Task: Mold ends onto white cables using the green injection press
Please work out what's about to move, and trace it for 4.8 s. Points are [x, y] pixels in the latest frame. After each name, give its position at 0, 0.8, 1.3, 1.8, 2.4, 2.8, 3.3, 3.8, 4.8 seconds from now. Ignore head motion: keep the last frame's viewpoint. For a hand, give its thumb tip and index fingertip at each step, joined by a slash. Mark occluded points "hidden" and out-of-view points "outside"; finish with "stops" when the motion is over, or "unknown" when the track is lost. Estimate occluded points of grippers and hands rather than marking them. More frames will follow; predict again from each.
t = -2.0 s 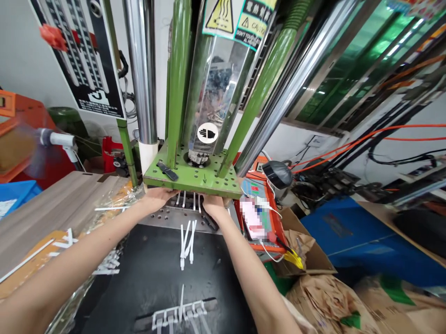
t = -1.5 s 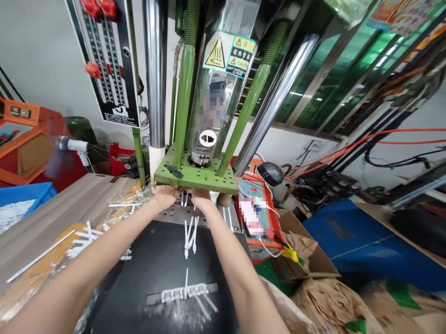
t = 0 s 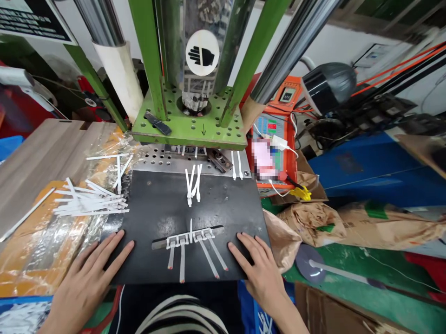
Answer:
white plastic runner: [190, 237] [190, 236] [253, 214] hidden hidden hidden hidden hidden hidden
pair of white cables: [177, 261] [177, 261] [177, 261] [180, 277] [171, 186] stops
pair of white cables: [214, 257] [214, 257] [214, 257] [204, 281] [200, 186] [198, 186] [198, 186] [198, 186] hidden
white cable: hidden hidden hidden hidden hidden hidden [111, 273] [195, 259] hidden
white cable: hidden hidden hidden hidden hidden hidden [202, 215] [218, 260] hidden
left hand: [103, 269]/[131, 244] [158, 242]/[165, 242] [157, 246]/[166, 239] [175, 260]/[190, 259] [164, 202]/[163, 202] [117, 219]/[124, 219] [131, 239]/[140, 234] [181, 253]/[185, 253] [94, 198]/[97, 199]
right hand: [253, 268]/[228, 244] [210, 230]/[202, 238] [269, 206]/[263, 200] [211, 262]/[195, 258] [199, 183]/[201, 180] [116, 196]/[114, 198] [202, 234]/[200, 234] [200, 252]/[193, 252] [126, 182]/[131, 185]

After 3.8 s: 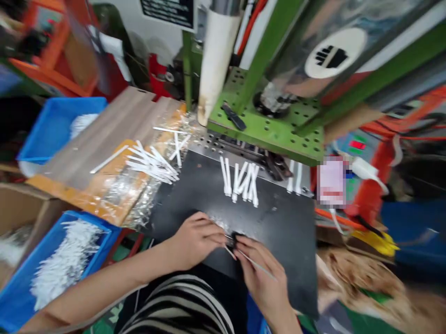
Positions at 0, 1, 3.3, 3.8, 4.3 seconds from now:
metal cable holder bar: [231, 239] [231, 239] [231, 239] [211, 230] [162, 218]
metal cable holder bar: hidden hidden [261, 130] [247, 175] [224, 244]
white plastic runner: hidden hidden [259, 130] [244, 174] [225, 235]
pair of white cables: hidden hidden [264, 160] [255, 198] [243, 250]
white cable: [229, 251] hidden [219, 242] [180, 239] [131, 236]
white cable: [256, 264] hidden hidden hidden [156, 244]
white cable: hidden hidden [211, 239] [170, 236] [117, 232]
left hand: [222, 241]/[223, 243] [157, 163]/[157, 164] [231, 135]/[239, 129] [204, 236]/[199, 228] [128, 193]/[148, 189]
right hand: [236, 248]/[231, 244] [182, 157]/[182, 161] [286, 151]/[278, 140] unknown

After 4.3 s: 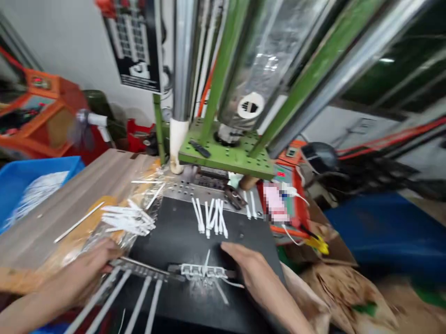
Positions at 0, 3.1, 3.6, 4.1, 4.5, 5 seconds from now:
metal cable holder bar: [202, 273] [172, 275] [172, 275] [200, 275] [210, 271] [202, 270]
white plastic runner: [205, 270] [186, 269] [186, 269] [248, 279] [289, 286] hidden
left hand: [109, 250]/[132, 239] [137, 288]/[153, 270] [183, 287]/[181, 257] [176, 270]/[173, 271] [178, 263]/[180, 264] [192, 278]/[208, 272]

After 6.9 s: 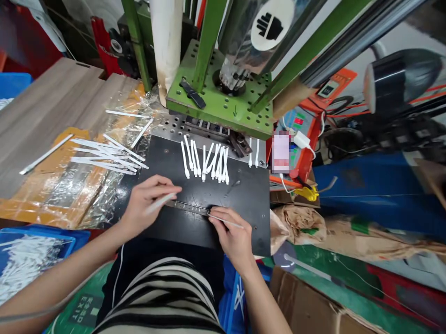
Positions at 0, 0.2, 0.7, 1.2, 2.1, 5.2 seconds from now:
metal cable holder bar: [191, 208] [191, 208] [191, 208] [191, 208] [191, 208] [215, 115]
white cable: [160, 202] [182, 205] [196, 225] [193, 222] [193, 222] [209, 117]
white cable: [226, 221] [218, 222] [209, 227] [210, 227] [210, 227] [223, 121]
white cable: hidden hidden hidden hidden [171, 198] [200, 117]
white cable: hidden hidden hidden hidden [219, 222] [226, 124]
left hand: [174, 193]/[179, 188] [188, 207]/[194, 206] [189, 212]/[192, 208] [127, 171]/[128, 174] [179, 205]/[182, 204] [201, 108]/[201, 99]
right hand: [212, 216]/[207, 216] [207, 216]/[203, 215] [210, 213]/[197, 213] [147, 163]/[143, 164] [214, 216]/[209, 214] [242, 110]/[241, 99]

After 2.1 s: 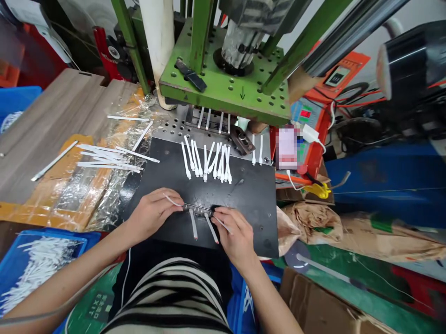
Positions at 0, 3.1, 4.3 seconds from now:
metal cable holder bar: [199, 209] [215, 114] [210, 107]
white cable: [194, 224] [209, 117] [206, 118]
white cable: [211, 228] [223, 119] hidden
white cable: [172, 200] [200, 117] hidden
white cable: [222, 224] [227, 123] hidden
left hand: [180, 206]/[184, 206] [200, 108]/[200, 99] [204, 112]/[207, 105]
right hand: [216, 218]/[211, 216] [243, 107]/[242, 96] [219, 107]/[209, 99]

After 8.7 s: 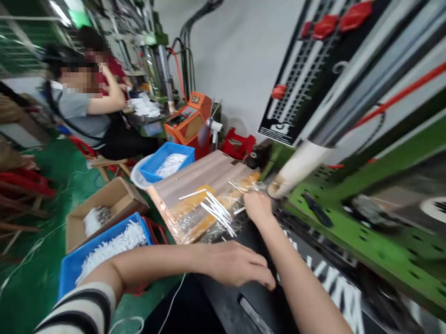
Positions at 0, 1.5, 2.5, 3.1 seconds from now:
white cable: hidden hidden [214, 260] outside
white cable: hidden hidden [339, 318] outside
left hand: [255, 274]/[268, 288] [237, 254]/[241, 252] [239, 268]/[245, 264] [266, 331]/outside
right hand: [249, 197]/[245, 201] outside/[278, 308] [300, 310]/[296, 308] outside

